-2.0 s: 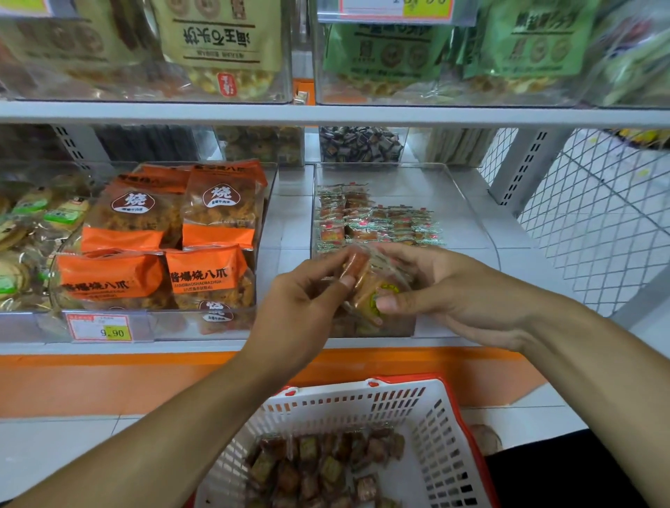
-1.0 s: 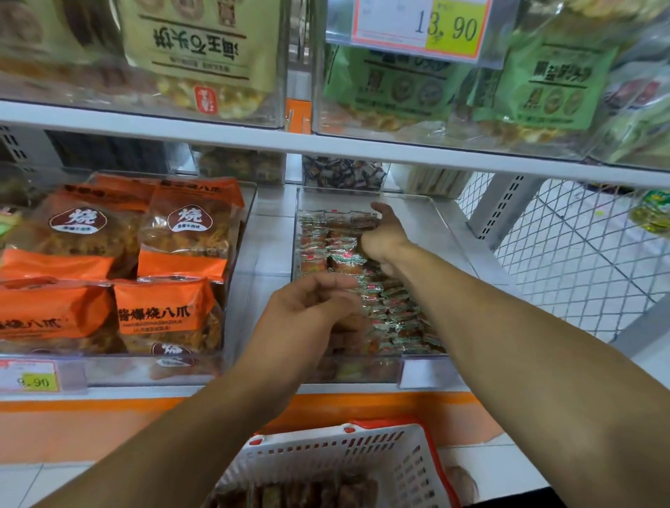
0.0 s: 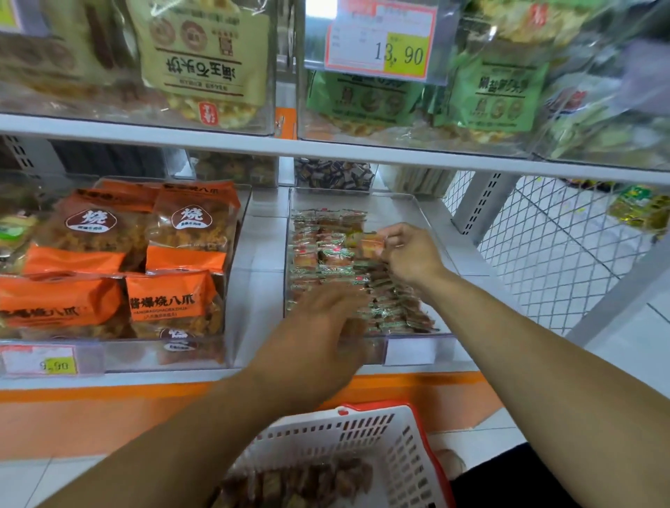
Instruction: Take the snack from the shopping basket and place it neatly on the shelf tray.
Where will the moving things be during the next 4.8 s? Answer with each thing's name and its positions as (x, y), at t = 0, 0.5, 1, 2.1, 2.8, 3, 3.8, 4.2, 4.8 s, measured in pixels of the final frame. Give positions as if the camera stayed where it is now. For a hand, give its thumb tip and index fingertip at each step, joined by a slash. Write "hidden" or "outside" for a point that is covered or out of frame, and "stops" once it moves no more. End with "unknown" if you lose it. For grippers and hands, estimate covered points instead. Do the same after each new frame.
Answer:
small wrapped brown snack: (367, 246) (357, 254) (357, 250) stops
handful of wrapped square snacks: hidden hidden hidden outside outside (274, 483) (277, 485) (274, 493) (349, 460)
left hand: (372, 338)/(376, 292) (361, 364)/(361, 291) (360, 367)/(361, 294) (336, 347)/(350, 308) outside/(246, 486) (263, 500)/(251, 481) outside/(283, 498) (295, 480)/(301, 503) (336, 397)/(346, 372)
right hand: (377, 251)/(377, 237) (361, 271)/(351, 243) (366, 234)/(357, 216) (373, 233)/(369, 201) outside/(307, 474) outside/(304, 457) outside/(292, 501) outside/(285, 490) (350, 402)/(327, 335)

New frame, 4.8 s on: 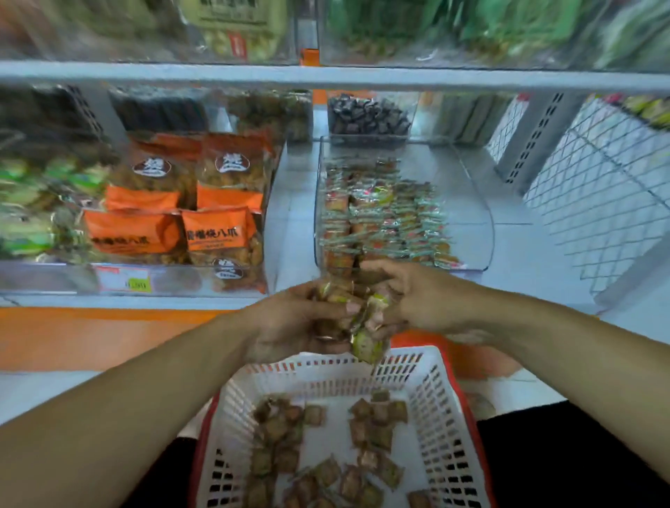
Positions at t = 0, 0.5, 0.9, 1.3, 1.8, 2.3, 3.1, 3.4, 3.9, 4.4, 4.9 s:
handful of wrapped square snacks: (352, 314) (340, 234) (348, 213) (351, 206) (340, 216) (357, 227) (351, 221) (350, 217) (363, 219) (378, 209) (404, 227)
wrapped snack with yellow label: (370, 333) (379, 252) (410, 203) (393, 194) (390, 191) stops
wrapped snack with yellow label: hidden hidden hidden hidden hidden (373, 224) (397, 223) (394, 222) (392, 223) (391, 219) (390, 214)
left hand: (359, 312)/(368, 294) (356, 229)/(363, 228) (366, 222)/(364, 220) (383, 234)/(376, 225) (373, 230)/(371, 224) (389, 235)/(395, 237) (372, 253)/(369, 238) (369, 241)/(364, 228) (361, 247)/(363, 235) (377, 233)/(367, 212) (388, 299)/(390, 239)
right hand: (373, 320)/(354, 266) (379, 257)/(371, 243) (411, 213)/(404, 184) (397, 201)/(395, 167) (367, 176)/(368, 164) (380, 247)/(361, 205) (395, 225)/(396, 179) (395, 228)/(404, 186) (403, 227)/(405, 192) (378, 221)/(378, 204) (404, 250)/(410, 232)

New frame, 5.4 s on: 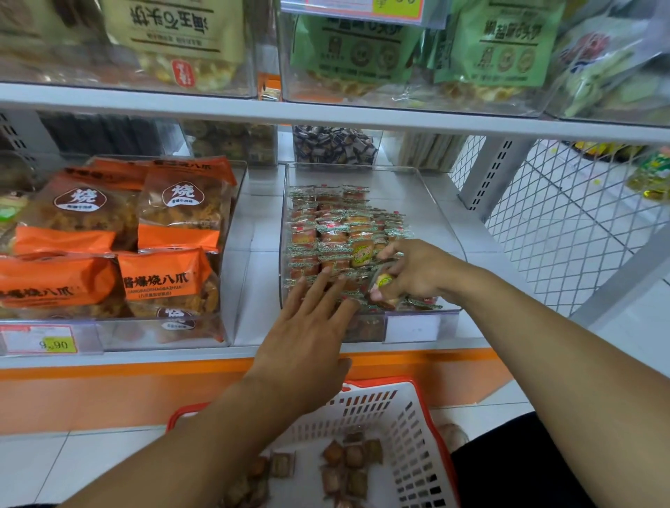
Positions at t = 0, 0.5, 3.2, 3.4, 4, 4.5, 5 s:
handful of wrapped square snacks: (384, 283) (377, 257) hidden hidden hidden hidden hidden
handful of wrapped square snacks: hidden hidden outside outside (303, 465) (336, 406) (335, 352)
wrapped yellow-brown snacks: hidden hidden hidden hidden (330, 440) (368, 418) (354, 356)
left hand: (356, 350)/(362, 293) (360, 348)/(364, 288) outside outside (298, 458)/(311, 461) (329, 357)/(347, 379) (326, 315)/(345, 328)
right hand: (370, 301)/(376, 263) (364, 271)/(365, 247) outside outside (321, 473)/(315, 438) (363, 455)/(338, 421) (378, 354)/(333, 336)

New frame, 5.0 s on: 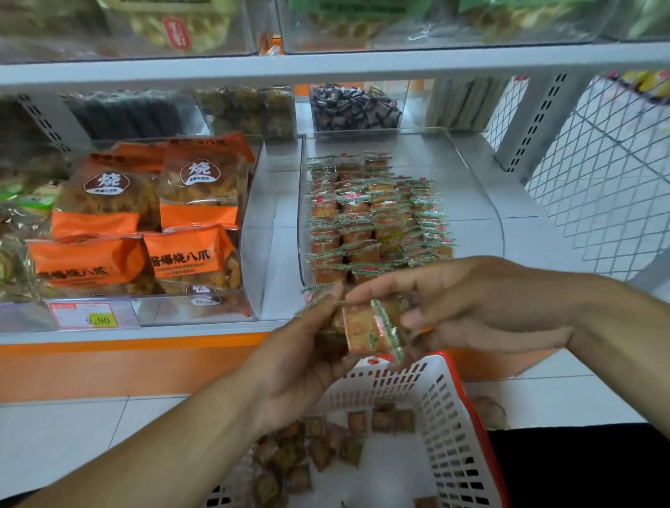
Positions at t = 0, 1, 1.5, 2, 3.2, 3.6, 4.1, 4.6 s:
handful of wrapped square snacks: (356, 325) (350, 321) (336, 281) (338, 286) (350, 290) (357, 291) (351, 283) (346, 283)
wrapped yellow-brown snacks: (375, 328) (392, 325) (429, 244) (401, 249) (395, 254) hidden hidden hidden
left hand: (346, 287)/(366, 300) (367, 322)/(369, 307) (373, 277)/(371, 269) (370, 278)/(362, 273) (389, 311)/(379, 284) (390, 305)/(381, 283) (353, 270)/(364, 262) (349, 273)/(354, 267)
right hand: (400, 326)/(352, 308) (399, 352)/(364, 304) (436, 273)/(422, 231) (404, 273)/(398, 224) (394, 278)/(396, 229) (360, 270)/(358, 234) (395, 268)/(382, 251) (407, 280)/(410, 262)

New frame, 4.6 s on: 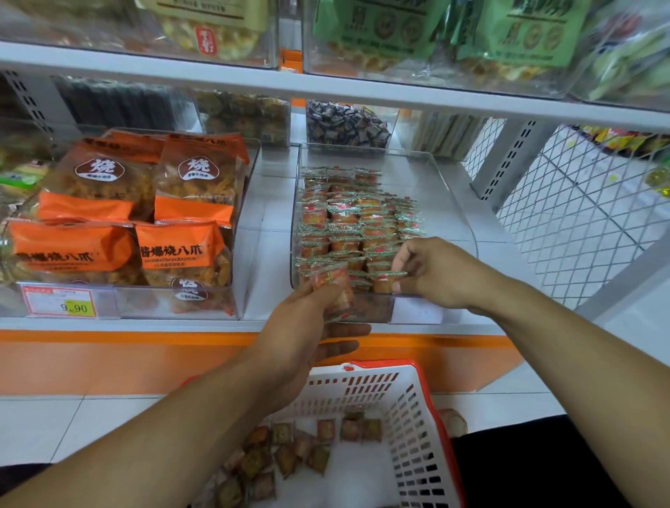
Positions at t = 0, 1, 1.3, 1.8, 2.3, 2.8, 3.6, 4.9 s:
handful of wrapped square snacks: (333, 288) (401, 192) (396, 184) (393, 184) hidden hidden hidden hidden
handful of wrapped square snacks: hidden hidden hidden hidden (285, 454) (285, 454) (276, 442) (336, 338)
left hand: (338, 278)/(341, 273) (404, 303)/(408, 252) (392, 317)/(399, 250) (361, 308)/(395, 245) (337, 397)/(339, 372) (253, 494)/(245, 428) (285, 490)/(274, 435) (316, 335)/(342, 326)
right hand: (390, 290)/(394, 274) (394, 187)/(403, 176) (393, 192)/(402, 165) (397, 190)/(397, 164) (371, 226)/(348, 215) (321, 464)/(330, 436) (280, 485)/(288, 443) (351, 340)/(333, 302)

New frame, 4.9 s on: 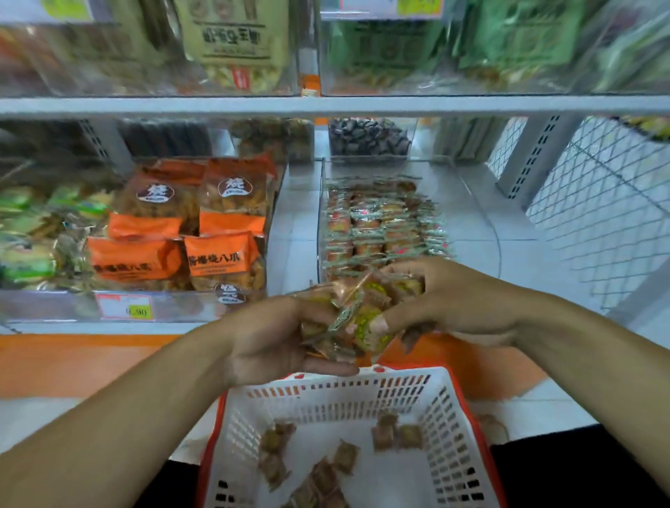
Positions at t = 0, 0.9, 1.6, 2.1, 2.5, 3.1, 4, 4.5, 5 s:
handful of wrapped square snacks: (354, 312) (343, 271) (331, 255) (364, 226) (350, 219) (344, 235) (347, 216) (334, 228) (354, 240)
wrapped snack with yellow label: hidden (373, 289) (384, 280) (422, 203) (413, 196) hidden hidden hidden hidden
wrapped orange snack with yellow label: hidden hidden hidden hidden hidden hidden (372, 224) (370, 226) (408, 205)
left hand: (343, 327)/(367, 319) (364, 284)/(361, 272) (366, 254)/(362, 249) (397, 228)/(388, 218) (390, 231)/(383, 223) (390, 258)/(377, 234) (345, 215)/(345, 212) (335, 208)/(350, 214) (367, 224)/(369, 218)
right hand: (374, 329)/(357, 296) (362, 287)/(360, 264) (379, 287)/(366, 269) (431, 213)/(432, 188) (416, 206)/(419, 176) (352, 220)/(349, 197) (371, 230)/(357, 216) (375, 228)/(365, 202) (406, 219)/(398, 184)

